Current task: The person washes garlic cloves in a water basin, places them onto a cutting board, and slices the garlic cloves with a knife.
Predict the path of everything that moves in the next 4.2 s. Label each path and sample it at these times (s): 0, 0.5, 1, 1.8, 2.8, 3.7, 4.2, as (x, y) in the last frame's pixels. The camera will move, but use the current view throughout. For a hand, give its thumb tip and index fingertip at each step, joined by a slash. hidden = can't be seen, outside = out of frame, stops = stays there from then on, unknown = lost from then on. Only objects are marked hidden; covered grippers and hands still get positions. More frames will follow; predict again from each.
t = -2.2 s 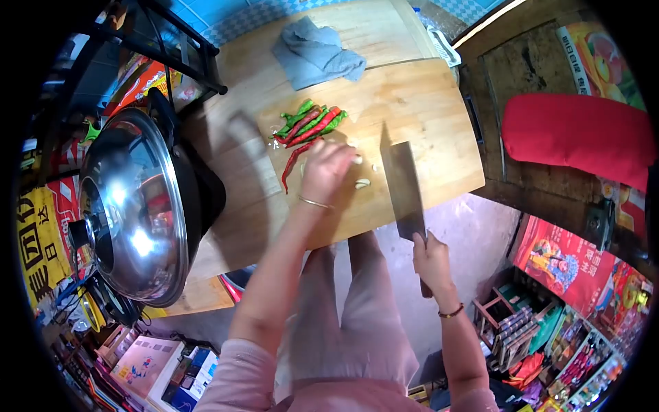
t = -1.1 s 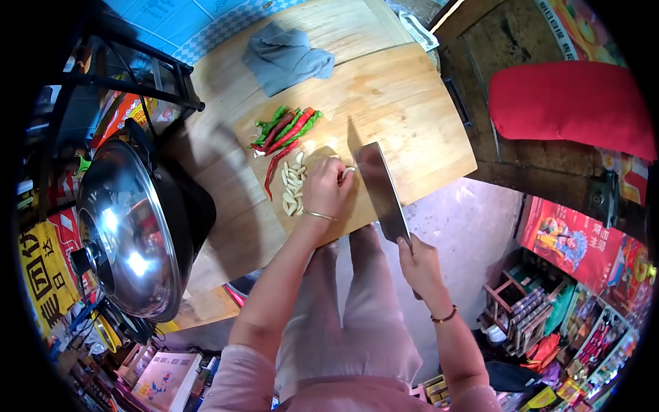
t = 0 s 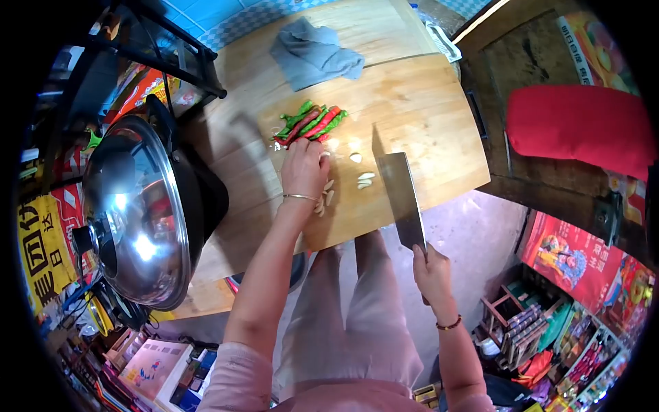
steel cleaver: (404, 204) (406, 211) (401, 211) (401, 211) (407, 213) (402, 224) (398, 212)
left hand: (325, 157)/(319, 154) (379, 193)/(381, 187) (377, 192)/(379, 186) (358, 180)/(358, 173) (375, 183)/(371, 177) (379, 198)/(379, 193) (376, 196)/(375, 191)
right hand: (416, 249)/(416, 249) (420, 253)/(420, 250) (410, 255)/(411, 255) (414, 256)/(415, 252) (413, 259)/(416, 257) (414, 268)/(415, 260) (411, 255)/(412, 257)

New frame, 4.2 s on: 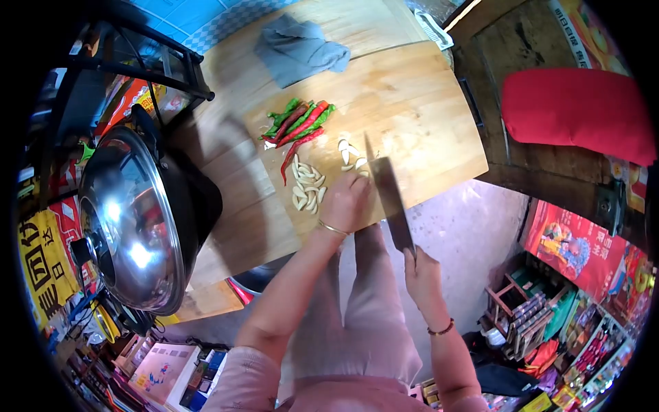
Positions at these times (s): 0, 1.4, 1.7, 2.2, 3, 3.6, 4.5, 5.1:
steel cleaver: (392, 206) (398, 223) (396, 225) (394, 228) (398, 218) stops
peeled garlic clove: hidden hidden hidden hidden hidden (320, 172) (373, 181) (358, 168)
left hand: (368, 191)/(367, 185) (369, 201)/(368, 193) (370, 197)/(368, 191) (373, 199)/(370, 192) (354, 168)/(356, 155) (315, 170)/(321, 162) (368, 189)/(370, 181) (310, 165)/(307, 154)
right hand: (407, 250)/(409, 252) (414, 267)/(414, 266) (410, 271)/(411, 263) (406, 271)/(407, 262) (413, 264)/(412, 259) (414, 257)/(413, 263) (412, 263)/(413, 253) (414, 264)/(413, 261)

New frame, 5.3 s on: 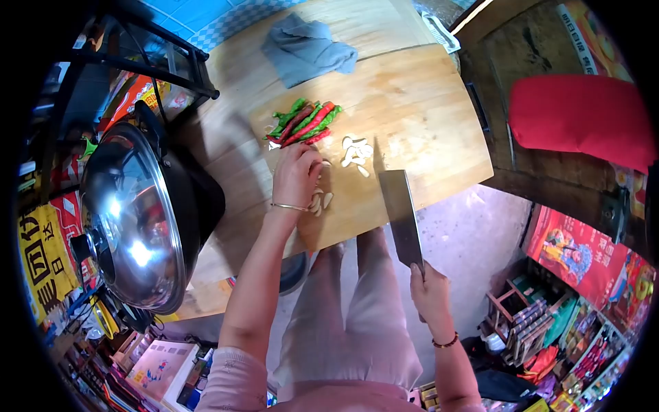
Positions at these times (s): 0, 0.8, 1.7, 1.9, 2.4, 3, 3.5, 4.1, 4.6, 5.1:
steel cleaver: (403, 219) (401, 229) (400, 220) (398, 219) (388, 225) (390, 225) (390, 226) (392, 232) (380, 224) (420, 217)
peeled garlic clove: (325, 163) (375, 199) (364, 183) (365, 185) (362, 195) (366, 195) (369, 202) (370, 200) hidden hidden
left hand: (319, 165)/(318, 157) (369, 205)/(372, 196) (356, 180)/(359, 185) (359, 181)/(360, 186) (362, 196)/(361, 196) (360, 200)/(361, 193) (361, 206)/(363, 201) (365, 205)/(366, 200) (363, 206)/(364, 200) (359, 175)/(359, 165)
right hand: (414, 266)/(414, 269) (415, 271)/(414, 261) (414, 267)/(413, 263) (413, 267)/(413, 258) (405, 271)/(406, 260) (407, 269)/(408, 258) (407, 268)/(408, 258) (411, 275)/(411, 262) (402, 276)/(404, 261) (423, 263)/(423, 272)

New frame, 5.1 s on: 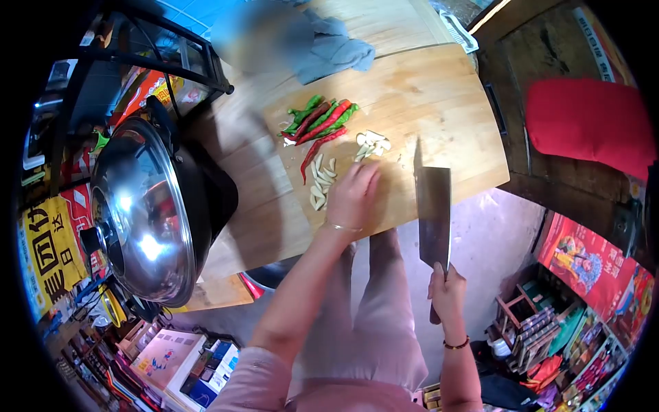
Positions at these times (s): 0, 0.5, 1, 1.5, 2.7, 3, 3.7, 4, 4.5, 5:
steel cleaver: (435, 219) (423, 220) (413, 224) (412, 226) (413, 221) (414, 220) (412, 212) (421, 212) stops
long curved red chili: (314, 145) (314, 145) (314, 145) (314, 145) (314, 145) (314, 145) (314, 145) (314, 145) (314, 145) (326, 138)
peeled garlic clove: hidden hidden (386, 202) (386, 199) (390, 192) (389, 188) (388, 188) (383, 180) (376, 167) (376, 167)
left hand: (375, 176)/(375, 166) (327, 181)/(328, 173) (381, 202)/(383, 197) (384, 203)/(384, 198) (382, 194)/(386, 187) (385, 201)/(392, 192) (387, 200)/(390, 192) (385, 193)/(386, 182) (336, 160)/(332, 153) (320, 162)/(319, 155)
right hand: (435, 267)/(435, 276) (430, 266)/(428, 280) (427, 271)/(427, 263) (426, 273)/(427, 263) (427, 267)/(427, 268) (433, 264)/(434, 257) (428, 255)/(430, 254) (432, 257)/(433, 260) (431, 255)/(431, 260) (429, 254)/(429, 257)

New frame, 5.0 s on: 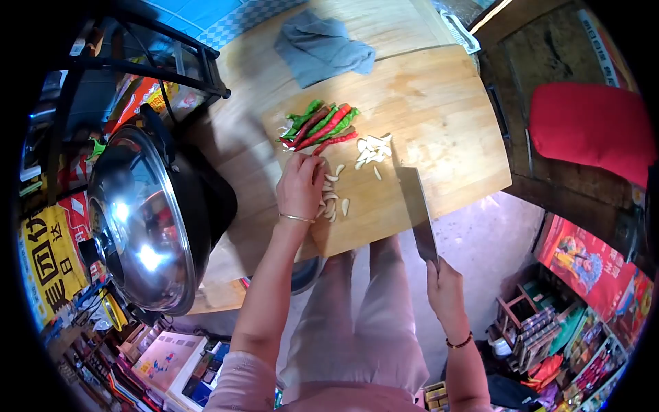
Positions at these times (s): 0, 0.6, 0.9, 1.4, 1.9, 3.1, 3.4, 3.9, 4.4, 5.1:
steel cleaver: (419, 216) (413, 224) (409, 221) (430, 220) (414, 224) (428, 224) (397, 232) (393, 234) (431, 221) (409, 231)
peeled garlic clove: hidden (391, 189) (388, 187) (368, 167) stops
peeled garlic clove: hidden (312, 164) (312, 164) (348, 179) (382, 194) (375, 165) stops
peeled garlic clove: hidden hidden hidden hidden hidden (345, 206) (365, 203) (371, 199) (378, 180) (378, 180)
left hand: (320, 168)/(319, 161) (383, 201)/(386, 192) (386, 198)/(386, 192) (323, 172)/(319, 162) (378, 195)/(375, 190) (340, 210)/(335, 202) (365, 208)/(361, 204) (369, 205)/(365, 202) (328, 195)/(326, 184) (358, 214)/(356, 201)
right hand: (431, 261)/(431, 263) (427, 272)/(429, 264) (422, 270)/(423, 271) (436, 269)/(437, 278) (429, 272)/(428, 273) (437, 270)/(436, 283) (415, 280)/(416, 273) (407, 279)/(410, 272) (434, 270)/(434, 280) (421, 277)/(419, 276)

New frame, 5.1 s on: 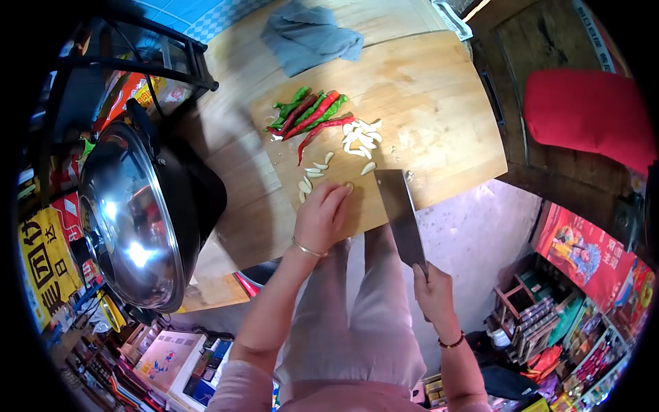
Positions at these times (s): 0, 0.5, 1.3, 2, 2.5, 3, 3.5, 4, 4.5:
steel cleaver: (403, 219) (391, 222) (393, 218) (387, 220) (392, 214) (388, 219) (382, 219) (403, 214) (386, 218)
peeled garlic clove: (368, 168) (368, 168) (368, 168) (368, 168) (373, 165) (382, 161) stops
peeled garlic clove: (349, 185) (357, 193) (368, 190) (368, 190) (367, 193) stops
left hand: (349, 202)/(346, 189) (347, 201)/(347, 196) (365, 193)/(365, 192) (365, 193)/(364, 192) (364, 198)/(361, 195) (363, 196)/(360, 193) (363, 196)/(357, 193) (359, 196)/(356, 194) (357, 196)/(357, 193)
right hand: (415, 267)/(414, 266) (409, 271)/(409, 262) (412, 269)/(414, 258) (412, 271)/(414, 258) (412, 267)/(414, 254) (411, 271)/(413, 257) (409, 270)/(412, 256) (415, 264)/(417, 251) (410, 264)/(411, 253)

